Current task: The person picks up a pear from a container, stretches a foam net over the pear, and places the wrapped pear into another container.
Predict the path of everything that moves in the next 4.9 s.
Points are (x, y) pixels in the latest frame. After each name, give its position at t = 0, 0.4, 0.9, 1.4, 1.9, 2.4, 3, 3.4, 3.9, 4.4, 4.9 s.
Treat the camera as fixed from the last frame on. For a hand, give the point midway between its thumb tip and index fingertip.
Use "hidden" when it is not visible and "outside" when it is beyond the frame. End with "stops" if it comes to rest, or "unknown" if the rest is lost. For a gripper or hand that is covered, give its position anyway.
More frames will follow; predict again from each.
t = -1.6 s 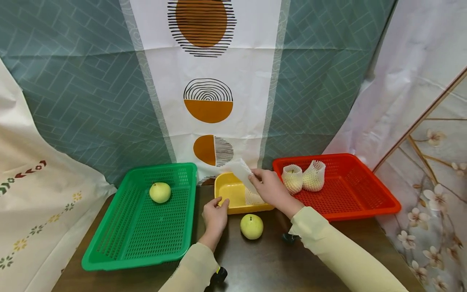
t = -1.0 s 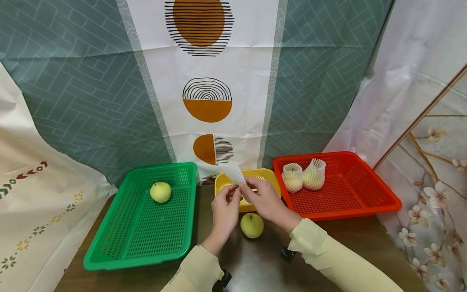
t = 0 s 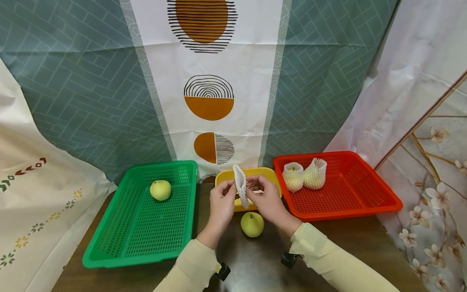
white foam net sleeve: (241, 185) (243, 187) (238, 193) (243, 197) (250, 207) (253, 206) (251, 214) stops
left hand: (236, 183) (237, 184) (238, 187) (245, 188) (242, 194) (243, 202) (241, 211) (240, 214) (238, 214) (238, 216) (242, 220)
right hand: (243, 185) (243, 189) (243, 189) (248, 187) (256, 191) (256, 195) (255, 205) (258, 207) (261, 207) (263, 211) (249, 223)

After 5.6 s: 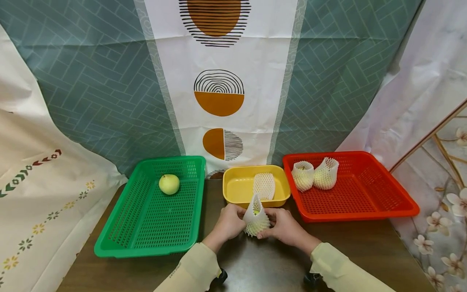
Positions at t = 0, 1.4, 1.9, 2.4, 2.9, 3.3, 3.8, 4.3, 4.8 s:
white foam net sleeve: (256, 217) (256, 218) (257, 220) (256, 219) (253, 219) (253, 219) (254, 218) (255, 209) (252, 183)
yellow-green pear: (257, 223) (256, 223) (256, 223) (255, 223) (253, 223) (253, 223) (255, 222) (256, 214) (254, 190)
left hand: (245, 222) (250, 227) (248, 228) (241, 217) (238, 221) (238, 224) (244, 222) (252, 215) (243, 189)
right hand: (255, 224) (264, 219) (265, 220) (253, 222) (250, 224) (250, 225) (251, 227) (254, 216) (256, 192)

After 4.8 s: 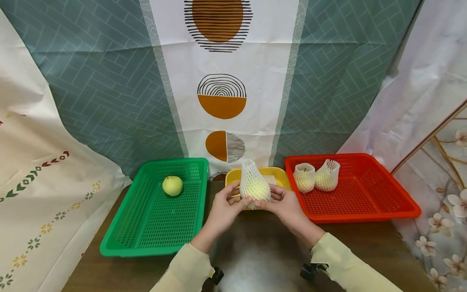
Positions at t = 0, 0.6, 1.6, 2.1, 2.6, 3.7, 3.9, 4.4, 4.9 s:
white foam net sleeve: (254, 184) (252, 178) (249, 177) (247, 173) (258, 177) (257, 175) (257, 174) (251, 171) (246, 171)
yellow-green pear: (256, 191) (254, 184) (251, 181) (248, 177) (258, 179) (258, 178) (257, 177) (251, 173) (246, 174)
left hand: (246, 189) (245, 186) (245, 181) (241, 178) (243, 181) (244, 191) (239, 179) (243, 176) (235, 176)
right hand: (258, 193) (262, 182) (264, 181) (261, 177) (254, 181) (254, 182) (254, 179) (256, 175) (256, 175)

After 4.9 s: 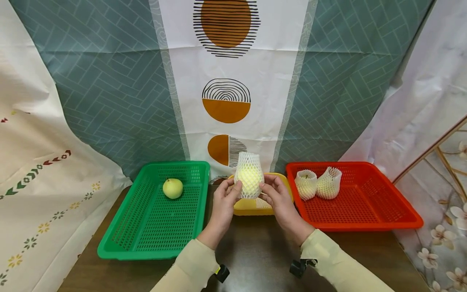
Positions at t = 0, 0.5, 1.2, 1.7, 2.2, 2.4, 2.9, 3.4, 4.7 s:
white foam net sleeve: (249, 175) (250, 174) (268, 180) (310, 175) (325, 182) (326, 185) (323, 192) (316, 198) (312, 202)
yellow-green pear: (249, 178) (250, 177) (266, 184) (306, 177) (325, 184) (325, 188) (323, 194) (316, 200) (313, 204)
left hand: (238, 180) (237, 179) (252, 182) (269, 188) (297, 205) (304, 209) stops
right hand: (258, 180) (258, 178) (266, 182) (304, 177) (325, 185) (326, 188) (323, 195) (315, 201) (309, 205)

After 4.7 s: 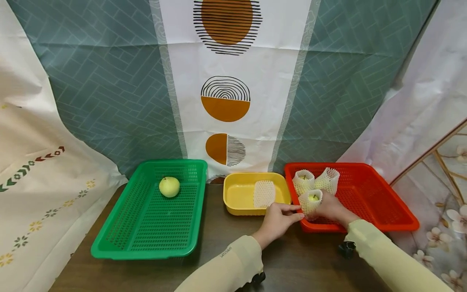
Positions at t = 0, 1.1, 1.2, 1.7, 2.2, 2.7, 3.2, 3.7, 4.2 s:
left hand: (301, 212) (284, 188) (280, 184) (261, 181) (222, 165) (172, 167) (138, 181) (125, 188) (128, 193)
right hand: (307, 206) (301, 171) (297, 171) (274, 178) (250, 167) (216, 164) (195, 172) (190, 178) (175, 180)

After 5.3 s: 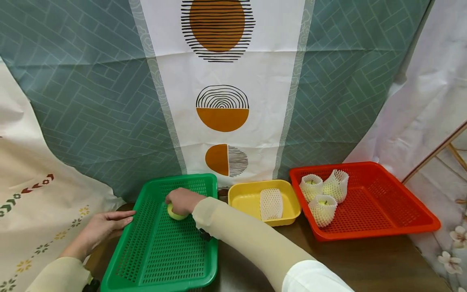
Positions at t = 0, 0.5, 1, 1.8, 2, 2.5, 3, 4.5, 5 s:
yellow-green pear: (177, 209) (183, 215) (188, 222) (195, 213) (202, 209) (230, 203) (253, 206) (273, 231) (279, 240)
left hand: (131, 215) (130, 216) (130, 216) (130, 216) (131, 216) (165, 188) (229, 202) (271, 236) (276, 244)
right hand: (166, 208) (174, 214) (182, 226) (189, 211) (196, 208) (222, 202) (245, 205) (267, 234) (271, 244)

